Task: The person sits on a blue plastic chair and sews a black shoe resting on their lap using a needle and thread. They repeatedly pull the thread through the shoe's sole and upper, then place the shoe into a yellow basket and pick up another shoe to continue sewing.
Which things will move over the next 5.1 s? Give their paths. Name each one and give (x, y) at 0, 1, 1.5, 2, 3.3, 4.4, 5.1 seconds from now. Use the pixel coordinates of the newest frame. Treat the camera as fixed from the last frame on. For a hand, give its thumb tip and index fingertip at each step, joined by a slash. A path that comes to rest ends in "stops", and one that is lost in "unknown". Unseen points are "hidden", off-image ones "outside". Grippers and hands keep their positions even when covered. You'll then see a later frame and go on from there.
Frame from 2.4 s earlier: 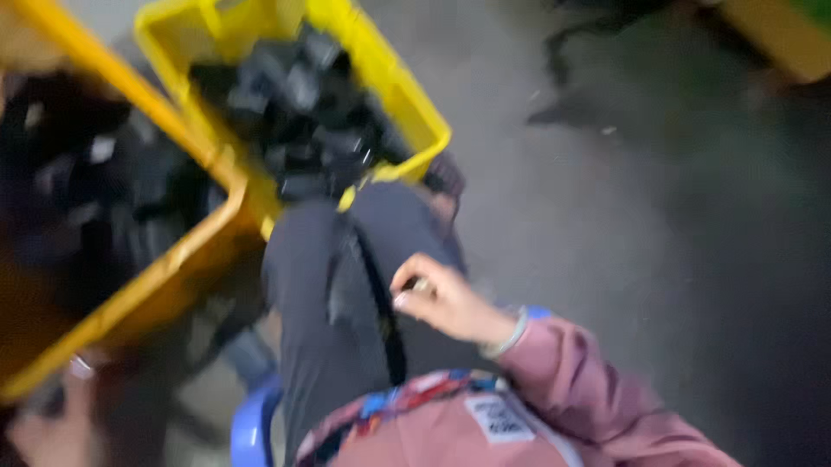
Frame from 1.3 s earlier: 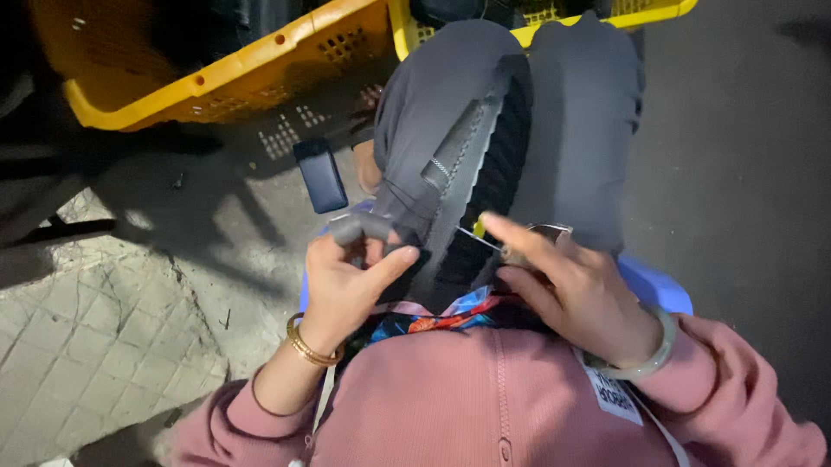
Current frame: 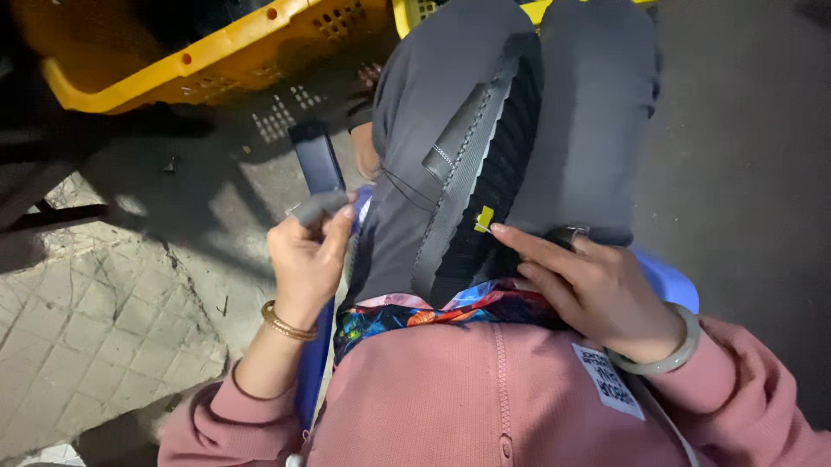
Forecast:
black slide sandal with yellow sticker: (475, 175) (481, 167) (498, 155) (502, 148) (490, 155) (487, 163) (493, 160)
wooden-handled sewing awl: (530, 249) (524, 250) (533, 244) (524, 230) (509, 233) (503, 239) (543, 256)
left hand: (346, 209)/(351, 201) (469, 279)/(447, 251) (489, 293)/(458, 272) (498, 284)/(462, 296) (489, 288)/(450, 304) (433, 231)/(427, 233) (499, 275)/(462, 181)
right hand: (528, 269)/(506, 231) (524, 274)/(502, 231) (527, 253)/(511, 210) (517, 236)/(502, 196) (493, 239)/(480, 191) (484, 254)/(481, 208) (546, 265)/(510, 215)

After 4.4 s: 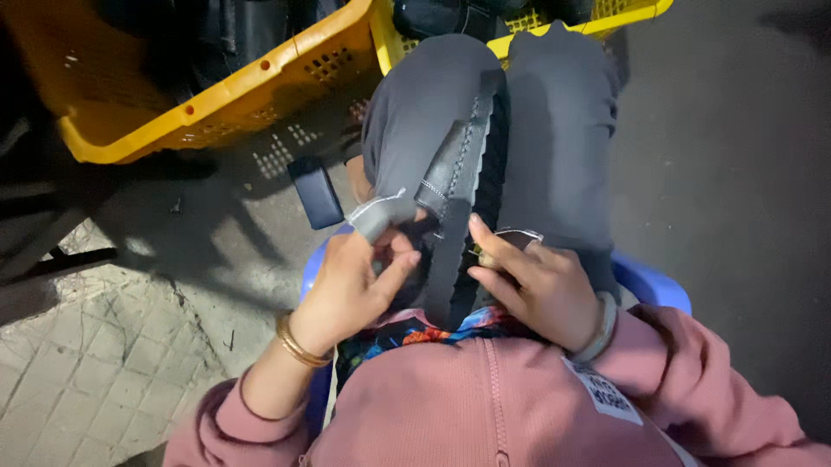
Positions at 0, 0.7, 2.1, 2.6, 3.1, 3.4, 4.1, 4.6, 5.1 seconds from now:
black slide sandal with yellow sticker: (467, 188) (474, 185) (477, 185) (473, 185) (468, 186) (471, 185) (484, 178) (486, 184) (479, 179)
wooden-handled sewing awl: (488, 258) (529, 272) (546, 272) (620, 261) (521, 272) (523, 272) (506, 257) (513, 268) (516, 267)
left hand: (421, 255)/(415, 257) (488, 292)/(446, 206) (480, 274)/(424, 193) (485, 306)/(445, 241) (466, 292)/(459, 260) (476, 300)/(450, 272) (500, 302)/(445, 306) (490, 299)/(440, 311) (493, 298)/(441, 305)
right hand: (472, 273)/(465, 230) (533, 281)/(495, 235) (520, 275)/(528, 292) (591, 274)/(579, 219) (513, 291)/(487, 250) (517, 292)/(491, 251) (505, 268)/(487, 224) (512, 272)/(495, 243) (515, 267)/(484, 244)

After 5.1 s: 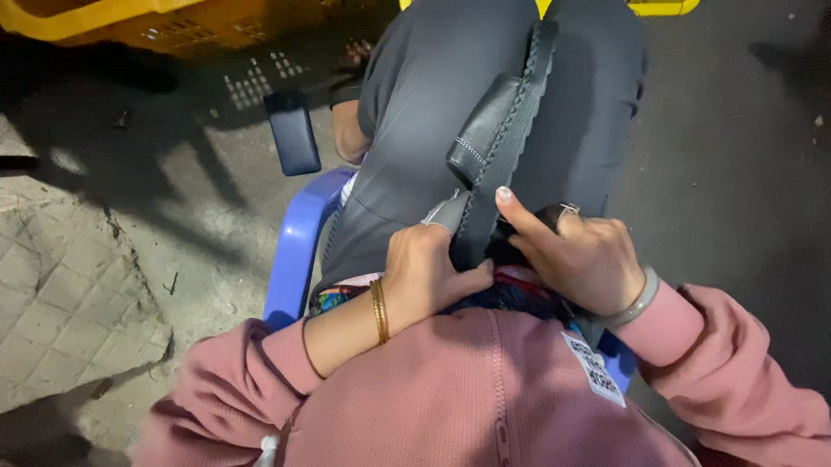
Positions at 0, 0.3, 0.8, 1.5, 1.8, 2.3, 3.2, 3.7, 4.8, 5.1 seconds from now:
black slide sandal with yellow sticker: (504, 136) (498, 135) (505, 151) (506, 154) (508, 143) (499, 140) (474, 172) outside hidden hidden
wooden-handled sewing awl: (526, 233) (513, 228) (524, 237) (541, 248) (596, 264) (798, 299) (646, 285) (668, 257) (598, 207) (592, 205)
left hand: (493, 263)/(437, 265) (493, 262)/(441, 263) (446, 251)/(444, 243) (510, 276)/(492, 179) (488, 251)/(467, 175) (483, 236)/(446, 151) (451, 235)/(447, 161) outside (305, 122)/(283, 126) (305, 123)/(285, 126)
right hand: (522, 234)/(499, 204) (505, 226)/(491, 193) (505, 237)/(517, 179) (532, 252)/(522, 205) (583, 273)/(574, 218) outside/(827, 296) (668, 273)/(662, 266) (719, 219)/(690, 224) (594, 207)/(620, 178) (590, 205)/(617, 178)

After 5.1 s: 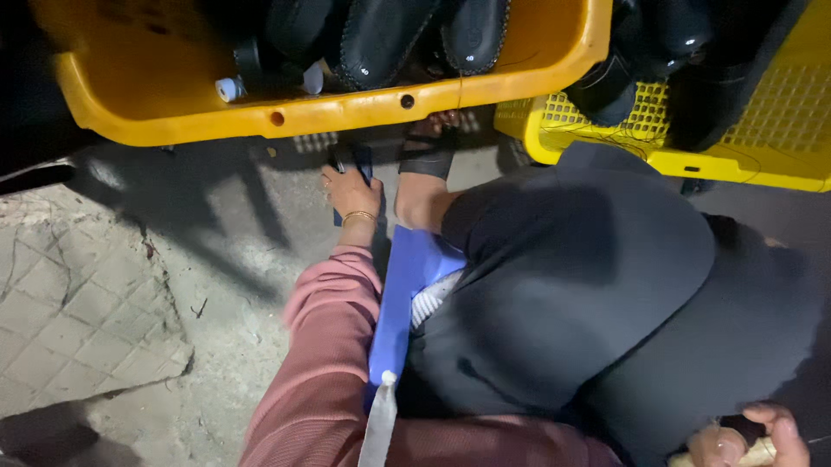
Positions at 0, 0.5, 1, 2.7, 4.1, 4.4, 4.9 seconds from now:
wooden-handled sewing awl: (743, 454) (754, 450) (750, 451) hidden outside outside outside
dark blue smartphone: (352, 182) (355, 182) (354, 185) hidden outside stops
black slide sandal with white stitching: (721, 80) (721, 80) (721, 80) (635, 148) (708, 330) (696, 333) (670, 369)
left hand: (374, 181)/(352, 179) (341, 181)/(329, 176) (337, 181)/(325, 172) (725, 177)/(764, 165) outside outside outside/(531, 463)
right hand: (741, 453)/(784, 437) (779, 431)/(765, 415) (792, 424)/(766, 413) outside outside outside outside

